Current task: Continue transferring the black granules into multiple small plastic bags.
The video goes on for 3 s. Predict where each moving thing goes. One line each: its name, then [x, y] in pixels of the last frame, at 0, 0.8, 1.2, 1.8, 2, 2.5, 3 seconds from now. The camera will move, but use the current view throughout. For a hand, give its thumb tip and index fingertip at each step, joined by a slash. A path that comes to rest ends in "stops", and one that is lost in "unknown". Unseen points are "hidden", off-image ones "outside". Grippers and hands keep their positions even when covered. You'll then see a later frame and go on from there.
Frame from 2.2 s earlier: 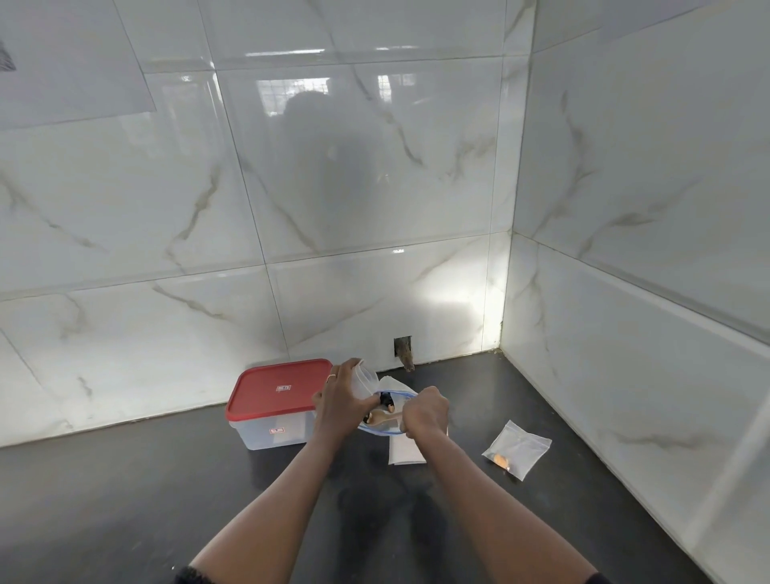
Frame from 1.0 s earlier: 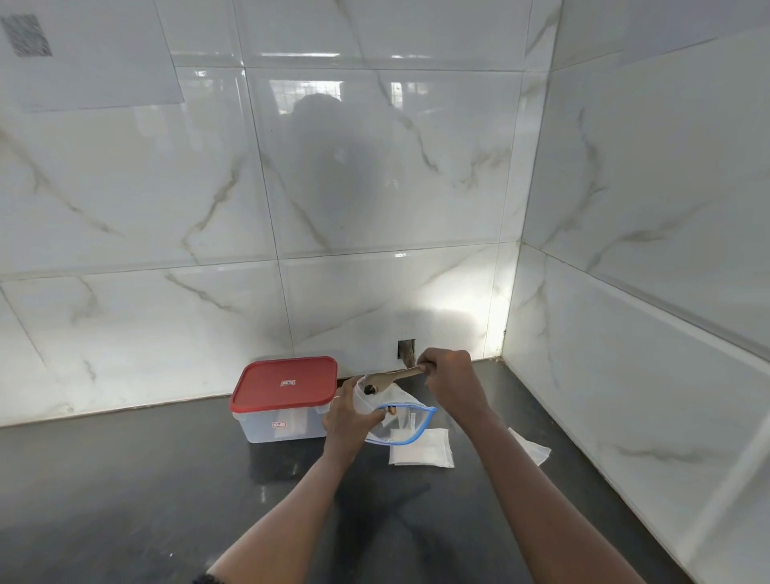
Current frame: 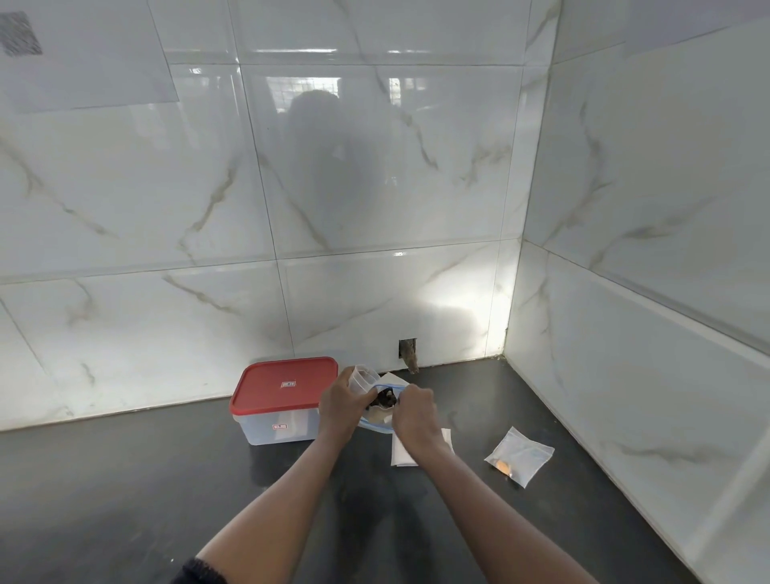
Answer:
wooden spoon: [383, 415] hidden hidden [386, 404] [405, 404] [447, 398] [398, 372]
large blue-zipper plastic bag: [385, 405] [395, 396] [395, 401] [397, 399] [399, 405] [405, 407] [407, 408]
left hand: [378, 387]/[366, 374] [379, 380]/[374, 367] [380, 378]/[369, 361] [393, 379]/[376, 364] [390, 385]/[371, 360] [401, 395]/[374, 368] [398, 399]/[373, 368]
right hand: [407, 403]/[401, 402] [388, 388]/[384, 385] [385, 391]/[384, 390] [413, 397]/[414, 394] [427, 393]/[422, 394] [483, 387]/[479, 384] [435, 365]/[420, 364]

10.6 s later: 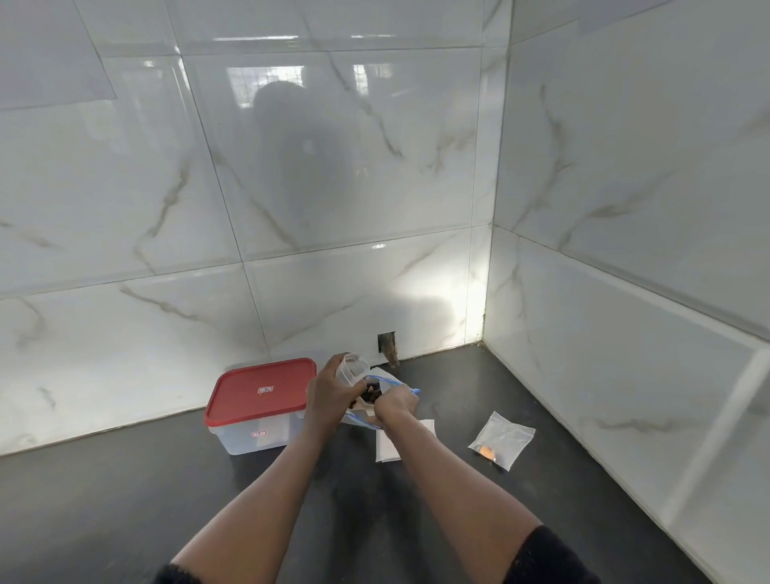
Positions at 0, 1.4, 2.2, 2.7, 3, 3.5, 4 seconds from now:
wooden spoon: [366, 408] [363, 356] [360, 404] [348, 401] [348, 401] [349, 402] [377, 417]
large blue-zipper plastic bag: [378, 397] [381, 399] [365, 397] [361, 393] [360, 397] [371, 394] [373, 405]
small clear zip bag: [353, 371] [344, 372] [340, 372] [336, 371] [334, 373] [342, 370] [357, 379]
left hand: [375, 379]/[356, 358] [367, 384]/[346, 359] [358, 381]/[347, 364] [352, 379]/[343, 362] [347, 381]/[339, 362] [356, 377]/[345, 358] [374, 387]/[360, 366]
right hand: [384, 400]/[390, 393] [406, 370]/[389, 368] [378, 394]/[375, 393] [369, 382]/[372, 379] [362, 376]/[373, 379] [368, 388]/[377, 384] [398, 398]/[403, 394]

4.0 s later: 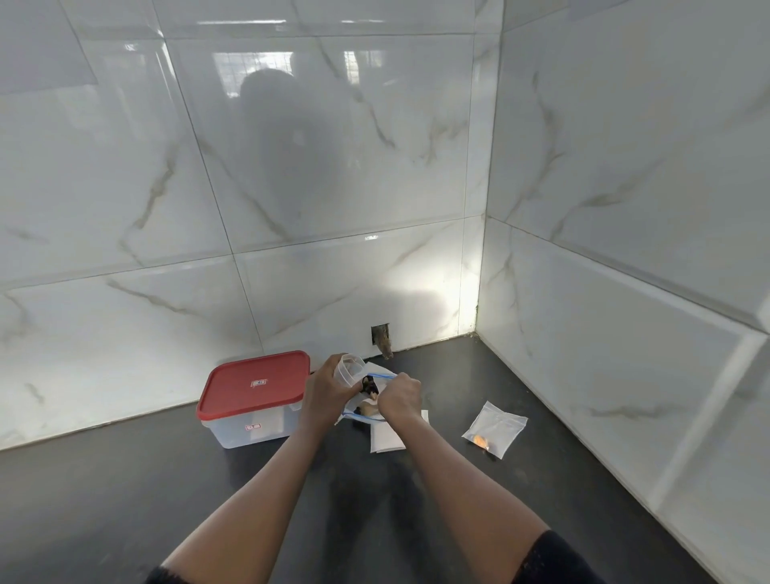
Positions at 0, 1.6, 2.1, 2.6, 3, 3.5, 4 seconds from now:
wooden spoon: [371, 408] hidden [358, 396] [411, 380] [379, 352] [364, 351] [387, 408]
large blue-zipper plastic bag: [367, 396] hidden [364, 388] [381, 390] [385, 391] [382, 390] [378, 395]

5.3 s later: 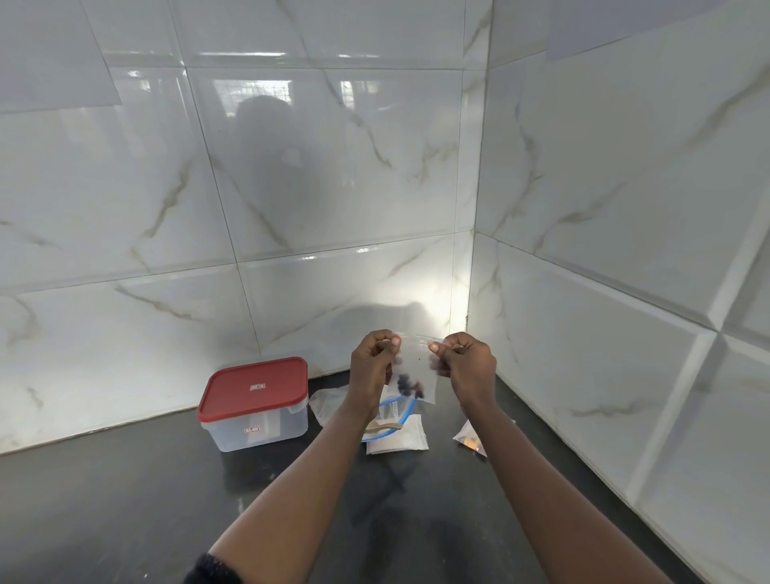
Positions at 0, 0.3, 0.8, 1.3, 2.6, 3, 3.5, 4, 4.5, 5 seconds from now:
small clear zip bag: [415, 368] [420, 369] [428, 369] [431, 372] [479, 441] [483, 438] [488, 434] stops
small zip bag with orange pieces: [472, 438] [472, 438] [472, 438] [472, 438] [472, 438] [492, 402] [491, 413] [486, 423] stops
left hand: [398, 342]/[400, 339] [399, 342]/[406, 344] [413, 345]/[418, 350] [428, 348]/[428, 359] [468, 407]/[467, 413] [468, 413]/[462, 421] [466, 408]/[458, 408] [429, 380]/[440, 376] [434, 392]/[433, 387] [431, 366]/[442, 380]
right hand: [433, 346]/[439, 353] [456, 363]/[444, 355] [456, 360]/[448, 352] [446, 359]/[437, 352] [501, 430]/[499, 432] [501, 428]/[497, 429] [503, 415]/[503, 414] [413, 435]/[426, 429] [434, 412]/[434, 417] [447, 386]/[446, 386]

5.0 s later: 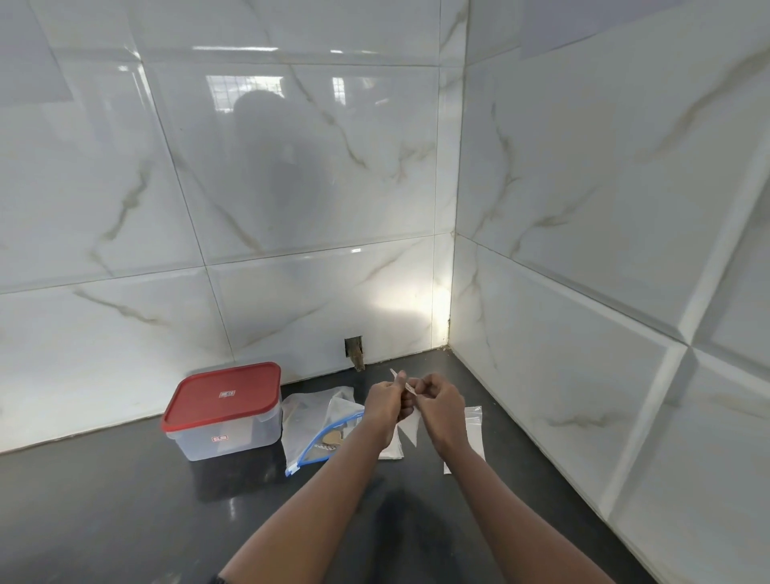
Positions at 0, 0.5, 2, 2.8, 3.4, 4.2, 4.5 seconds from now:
wooden spoon: [333, 438] [333, 438] [333, 438] [342, 396] hidden hidden hidden
large blue-zipper plastic bag: [319, 425] [319, 425] [335, 434] [335, 404] [334, 385] [323, 405] [328, 404]
small clear zip bag: [408, 412] [389, 410] [347, 381] [308, 381] [295, 375] [283, 388] [290, 381]
left hand: [403, 374]/[415, 388] [388, 394]/[391, 404] [361, 395]/[344, 367] [310, 396]/[307, 369] [301, 382]/[298, 362] [301, 396]/[293, 379] [312, 388]/[305, 374]
right hand: [418, 395]/[415, 396] [391, 407]/[401, 399] [368, 415]/[364, 417] [362, 397]/[353, 392] [357, 391]/[343, 376] [341, 418]/[335, 409] [335, 419]/[331, 411]

